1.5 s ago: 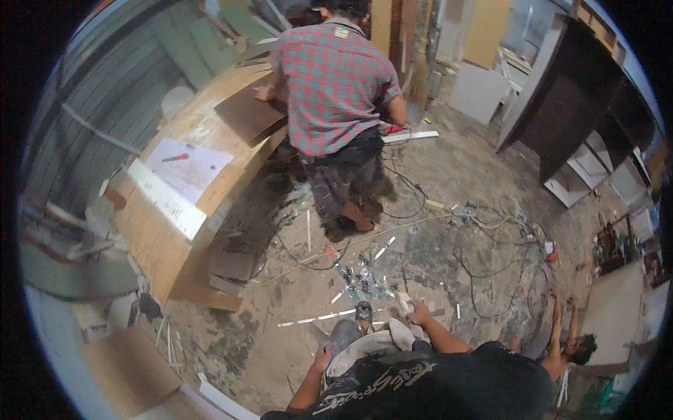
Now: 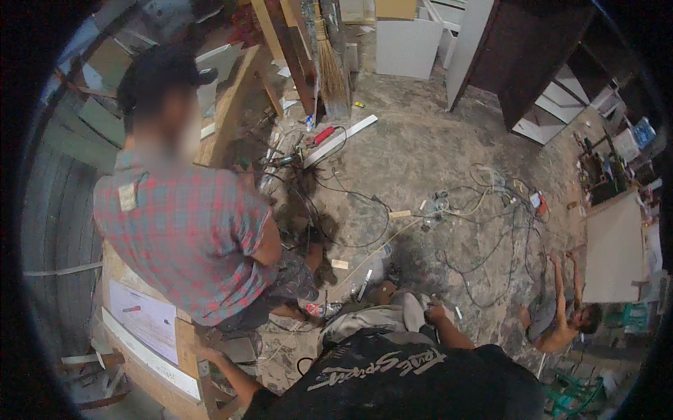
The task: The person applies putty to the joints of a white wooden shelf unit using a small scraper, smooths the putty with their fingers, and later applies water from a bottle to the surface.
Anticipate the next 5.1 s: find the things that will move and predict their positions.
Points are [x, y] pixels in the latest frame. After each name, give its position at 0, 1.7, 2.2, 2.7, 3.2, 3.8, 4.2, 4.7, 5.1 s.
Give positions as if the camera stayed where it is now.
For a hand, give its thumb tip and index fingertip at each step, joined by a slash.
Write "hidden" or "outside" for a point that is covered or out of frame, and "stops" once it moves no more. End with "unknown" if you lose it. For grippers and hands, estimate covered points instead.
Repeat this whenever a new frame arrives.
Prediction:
clear plastic bottle with blue cap: hidden [170, 134] [184, 128] [190, 156] [308, 101] [424, 76] [441, 102] [475, 96] [501, 108]
narrow putty-smeared board: [433, 307] [362, 125] hidden hidden hidden [447, 185] [476, 176] [503, 167] [529, 161]
left hand: [201, 337]/[191, 338] [326, 186]/[319, 191] [190, 108]/[172, 123] [187, 125]/[180, 136] [347, 77]/[340, 71] [433, 75]/[430, 70] [447, 96]/[452, 99] [482, 97]/[482, 96] [509, 106]/[508, 104]
right hand: [428, 310]/[432, 302] [363, 125]/[362, 126] [357, 100]/[355, 102] [360, 119]/[360, 122] [384, 114]/[385, 116] [446, 171]/[445, 187] [447, 153]/[449, 168] [500, 159]/[505, 173] [526, 156]/[529, 164]

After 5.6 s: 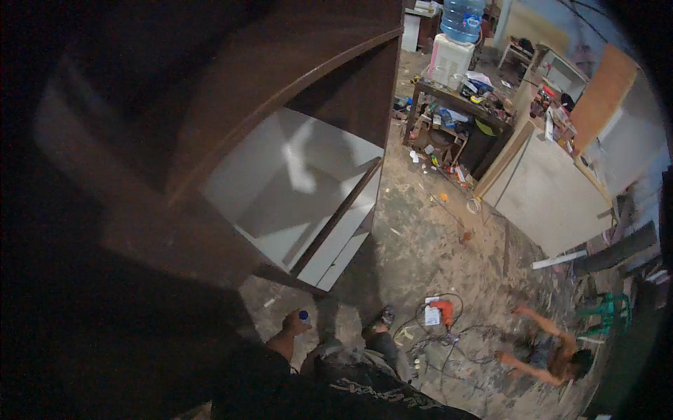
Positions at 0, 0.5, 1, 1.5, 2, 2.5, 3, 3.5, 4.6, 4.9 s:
clear plastic bottle with blue cap: [302, 319] [390, 273] [366, 271] [388, 226] [360, 189] [352, 138] [325, 103] [328, 90] [328, 64] [328, 59]
narrow putty-smeared board: [435, 322] [462, 280] [465, 288] [465, 239] [447, 169] [419, 122] [389, 103] [402, 97] hidden hidden
left hand: [312, 328]/[301, 313] [403, 279]/[398, 262] [378, 263]/[368, 251] [406, 216]/[396, 209] [379, 169]/[366, 169] [362, 124]/[352, 127] [337, 93]/[329, 94] [339, 82]/[332, 82] [340, 60]/[333, 61] [341, 52]/[335, 52]
right hand: [402, 377]/[408, 371] [454, 282]/[459, 275] [459, 276]/[462, 273] [457, 243]/[465, 245] [440, 168]/[443, 169] [419, 126]/[424, 127] [385, 99]/[391, 101] [396, 95]/[405, 98] [387, 68]/[394, 70] [385, 67]/[391, 69]

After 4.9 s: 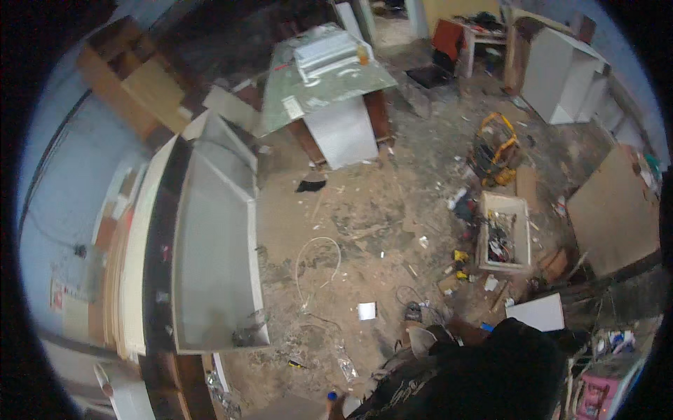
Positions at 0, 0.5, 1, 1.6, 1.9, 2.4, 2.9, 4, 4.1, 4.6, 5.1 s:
clear plastic bottle with blue cap: [339, 400] [327, 250] [355, 222] [349, 170] [353, 188] [365, 166] [385, 150] hidden hidden [420, 92] [389, 58]
narrow putty-smeared board: hidden [457, 290] [447, 194] [423, 102] [378, 91] [358, 91] stops
small reddish rag: hidden hidden hidden hidden hidden hidden hidden [346, 43] [346, 43] [346, 58] [354, 32]
left hand: [343, 371]/[327, 370] [340, 248]/[331, 243] [365, 217]/[356, 213] [359, 170]/[348, 166] [367, 184]/[354, 186] [378, 165]/[370, 165] [398, 145]/[388, 151] [418, 123]/[414, 128] [421, 122]/[417, 127] [418, 88]/[415, 95] [393, 56]/[387, 60]
right hand: [441, 326]/[448, 312] [449, 290]/[456, 282] [449, 227]/[455, 225] [422, 114]/[424, 114] [387, 95]/[387, 92] [430, 128]/[430, 129] [460, 139]/[461, 142] [367, 39]/[363, 37] [358, 44]/[352, 43] [346, 61]/[344, 63] [353, 36]/[352, 37]

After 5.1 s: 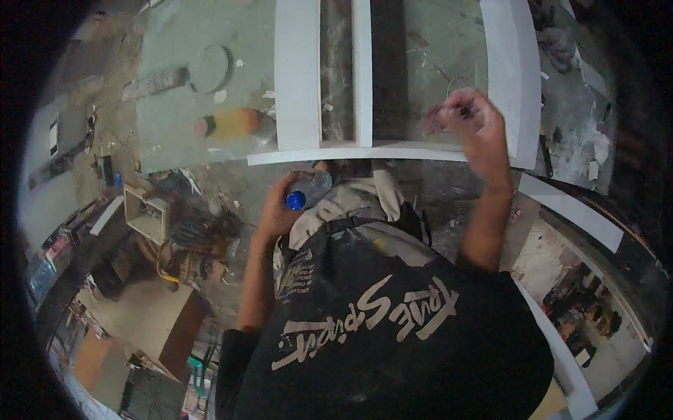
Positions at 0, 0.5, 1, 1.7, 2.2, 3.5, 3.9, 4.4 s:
clear plastic bottle with blue cap: [307, 189] [303, 204] [318, 198] [324, 162] [313, 195] [294, 245] [295, 220] [205, 181]
small reddish rag: [436, 119] [305, 213] [333, 174] [361, 113] [377, 131] [358, 203] [345, 199] [419, 156]
left hand: [308, 204]/[300, 180] [329, 224]/[319, 188] [344, 175]/[335, 139] [347, 166]/[347, 136] [346, 177]/[348, 168] [328, 247]/[318, 229] [310, 238]/[297, 195] [220, 176]/[197, 171]
right hand: [441, 114]/[445, 108] [316, 221]/[313, 206] [337, 173]/[329, 146] [348, 108]/[351, 88] [362, 121]/[365, 116] [352, 190]/[350, 174] [346, 195]/[346, 180] [431, 164]/[427, 153]

